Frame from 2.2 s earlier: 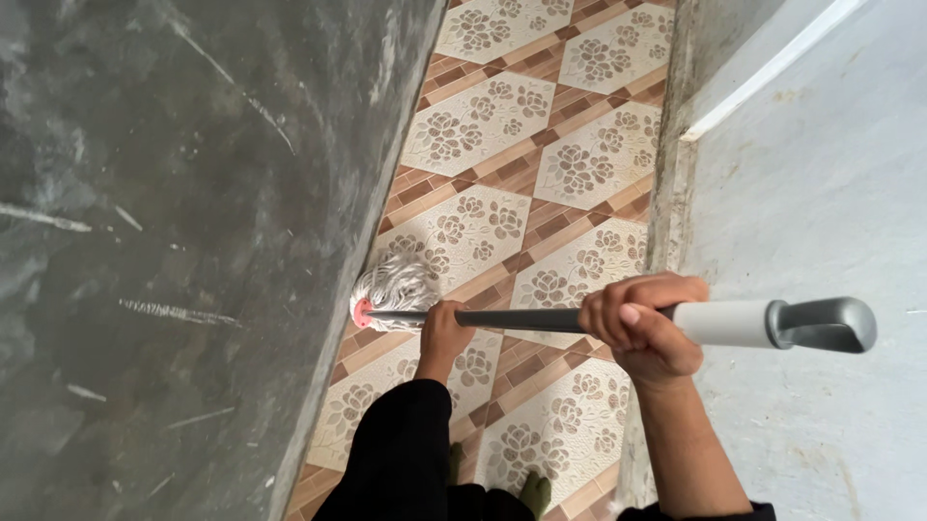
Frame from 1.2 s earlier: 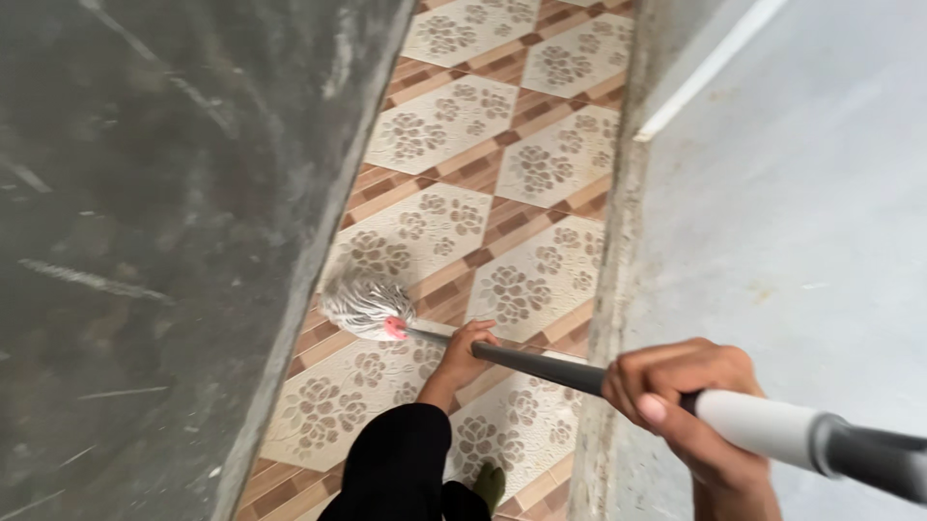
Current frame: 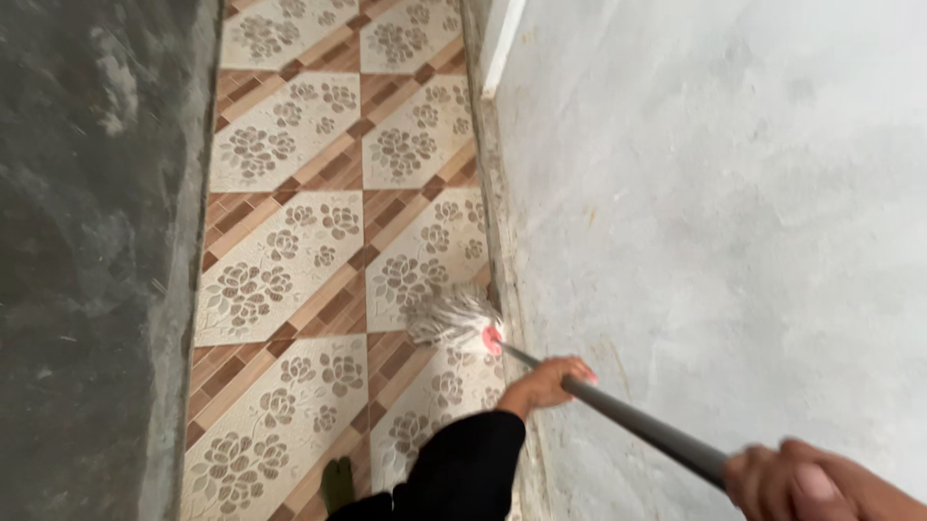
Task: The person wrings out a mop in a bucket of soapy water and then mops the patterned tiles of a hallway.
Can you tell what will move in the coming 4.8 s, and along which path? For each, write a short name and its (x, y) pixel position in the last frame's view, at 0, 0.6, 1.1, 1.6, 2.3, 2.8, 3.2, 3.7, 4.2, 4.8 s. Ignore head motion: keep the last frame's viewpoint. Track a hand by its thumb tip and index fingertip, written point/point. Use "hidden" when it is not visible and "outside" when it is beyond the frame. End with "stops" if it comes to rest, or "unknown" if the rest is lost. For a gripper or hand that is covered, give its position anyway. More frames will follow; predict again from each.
string mop with gray handle: (582, 391) (540, 416) (457, 424) (282, 438) (239, 464) (258, 513) outside (406, 490) (539, 463) (620, 511)
left hand: (576, 394)/(578, 387) (552, 403)/(535, 406) (467, 408)/(465, 407) (319, 418)/(318, 416) (284, 417)/(290, 424) (301, 432)/(301, 444) (339, 482)/(323, 479) (432, 432)/(424, 423) (538, 433)/(537, 433) (606, 465)/(601, 466)
right hand: (782, 447)/(789, 495) (704, 422)/(664, 499) (687, 431)/(654, 501) (390, 415)/(397, 457) (260, 456)/(313, 470) outside outside outside outside outside

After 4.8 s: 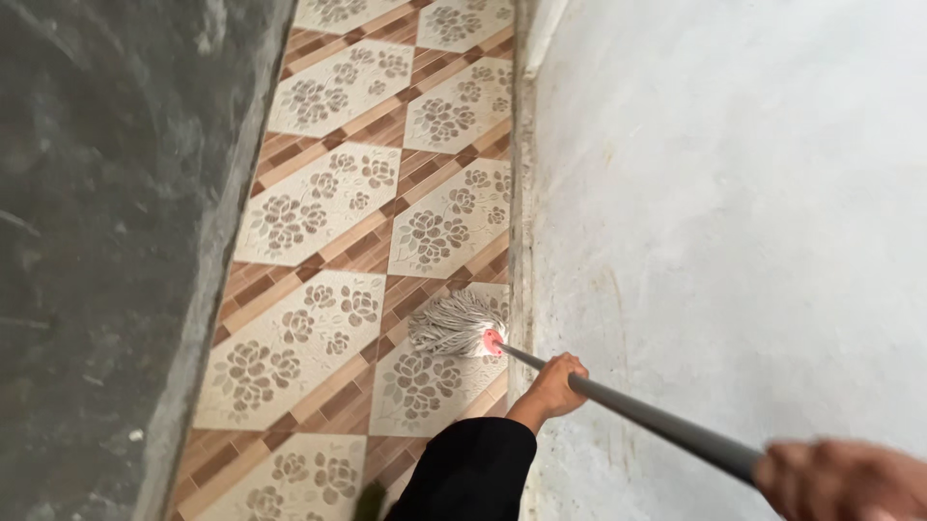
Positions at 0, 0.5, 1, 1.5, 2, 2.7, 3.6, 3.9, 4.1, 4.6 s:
string mop with gray handle: (588, 388) (561, 394) (552, 419) (571, 314) (507, 306) (563, 372) (523, 313) (550, 356) (565, 397) (557, 405)
left hand: (587, 387)/(581, 387) (577, 384)/(555, 378) (565, 399)/(541, 415) (567, 299)/(556, 310) (507, 305)/(510, 284) (567, 356)/(550, 379) (538, 308)/(524, 300) (574, 356)/(545, 359) (583, 403)/(555, 407) (567, 408)/(552, 403)
right hand: (825, 476)/(846, 507) (694, 489)/outside outside outside (530, 387)/(528, 403) (828, 424)/(810, 477) (562, 417)/(564, 445) (642, 459)/(638, 511) (729, 475)/outside (737, 469)/outside

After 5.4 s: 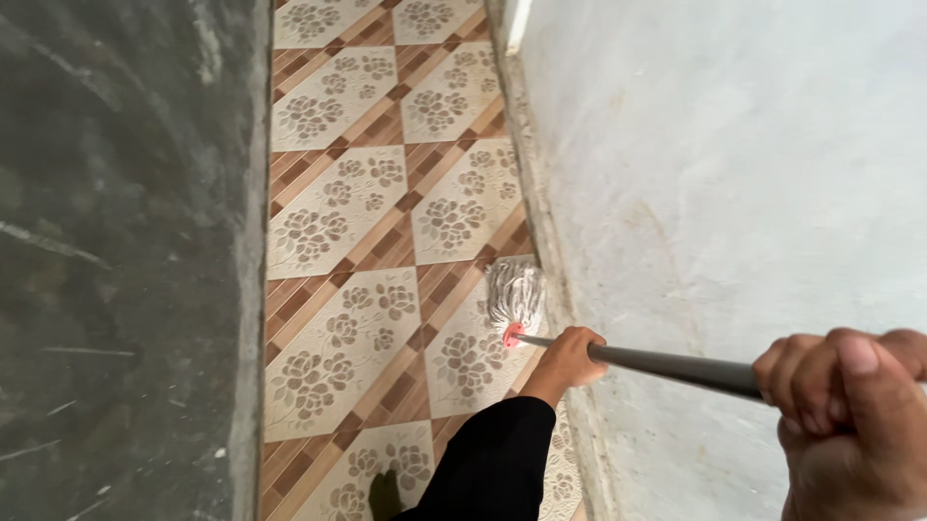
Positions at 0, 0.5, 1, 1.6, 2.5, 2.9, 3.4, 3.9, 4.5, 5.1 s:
string mop with gray handle: (610, 355) (495, 322) (348, 316) (319, 324) (344, 337) (360, 349) (460, 361) (601, 348) (659, 367) (659, 388)
left hand: (594, 359)/(596, 362) (512, 330)/(507, 337) (384, 326)/(385, 330) (361, 317)/(361, 321) (386, 324)/(378, 332) (400, 355)/(382, 354) (469, 355)/(461, 341) (588, 351)/(583, 352) (668, 354)/(643, 360) (673, 384)/(641, 376)
right hand: (846, 329)/(848, 408) (683, 276)/(665, 369) (442, 271)/(458, 318) (394, 268)/(428, 286) (359, 252)/(404, 271) (351, 295)/(387, 322) (611, 376)/(637, 390) (900, 370)/outside (920, 450)/outside (888, 456)/(865, 491)

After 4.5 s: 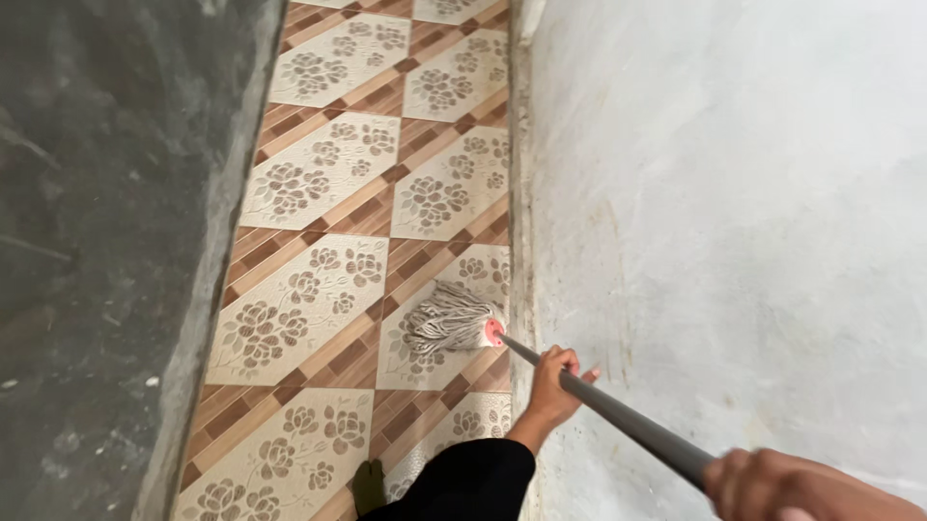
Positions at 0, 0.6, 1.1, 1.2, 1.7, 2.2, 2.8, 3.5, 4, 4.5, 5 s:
string mop with gray handle: (579, 389) (574, 409) (560, 391) (555, 383) (559, 390) (460, 364) (308, 361) (267, 385) (315, 406) (450, 428) (586, 456)
left hand: (599, 379)/(574, 381) (597, 409)/(569, 396) (577, 371)/(564, 386) (574, 374)/(565, 382) (562, 390)/(554, 393) (480, 369)/(471, 371) (349, 361)/(342, 361) (309, 365)/(309, 368) (341, 371)/(339, 378) (469, 396)/(456, 398) (589, 438)/(577, 448)
right hand: (778, 499)/outside (746, 501)/outside (647, 506)/outside (649, 459)/(715, 516) (811, 421)/(824, 460) (711, 312)/(680, 375) (425, 298)/(437, 339) (324, 340)/(359, 368) (357, 416)/(405, 442) outside outside

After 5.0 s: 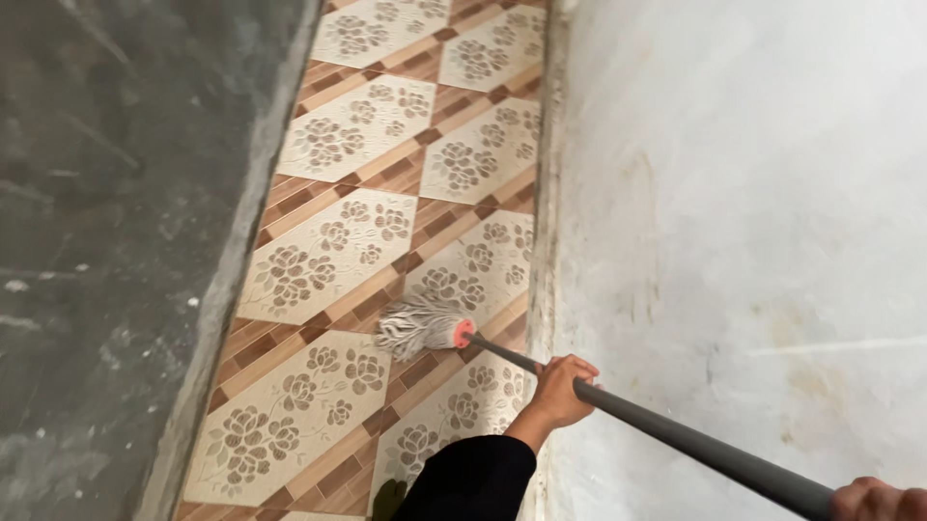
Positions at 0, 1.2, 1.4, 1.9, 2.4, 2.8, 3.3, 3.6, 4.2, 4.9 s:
string mop with gray handle: (594, 397) (563, 337) (572, 341) (584, 333) (594, 337) (637, 383) (626, 414) (591, 415) (543, 387) (360, 353)
left hand: (597, 389)/(585, 397) (547, 332)/(534, 333) (550, 333)/(540, 334) (563, 323)/(548, 323) (576, 325)/(566, 317) (608, 344)/(606, 341) (623, 388)/(605, 385) (613, 397)/(566, 392) (545, 379)/(531, 383) (374, 349)/(371, 348)
right hand: (848, 456)/(864, 505) (671, 313)/(697, 371) (702, 317)/(723, 379) (727, 296)/(752, 362) (753, 318)/(768, 378) (871, 473)/outside outside outside (868, 425)/(816, 486) (501, 332)/(506, 370)

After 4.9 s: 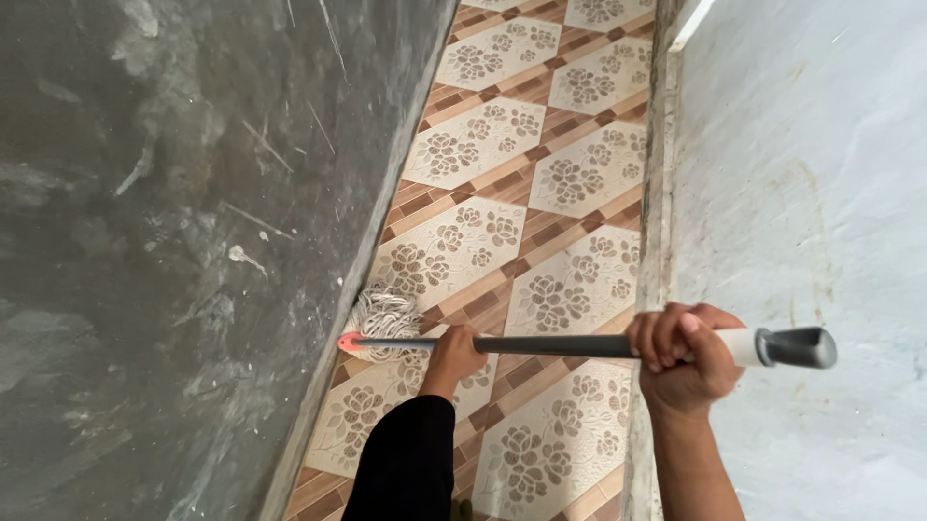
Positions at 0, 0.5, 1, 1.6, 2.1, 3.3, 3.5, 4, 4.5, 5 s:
string mop with gray handle: (495, 344) (511, 343) (653, 373) (711, 314) (684, 362) (850, 327) (772, 348) (791, 388) (751, 401) (652, 367)
left hand: (483, 348)/(479, 347) (508, 345)/(495, 339) (613, 364)/(622, 362) (673, 308)/(679, 314) (668, 355)/(632, 354) (788, 305)/(754, 317) (734, 330)/(711, 335) (736, 387)/(733, 393) (703, 405)/(689, 407) (616, 369)/(601, 371)
right hand: (690, 322)/(689, 359) (719, 321)/(738, 351) outside outside (903, 434)/(892, 494) outside outside outside outside outside

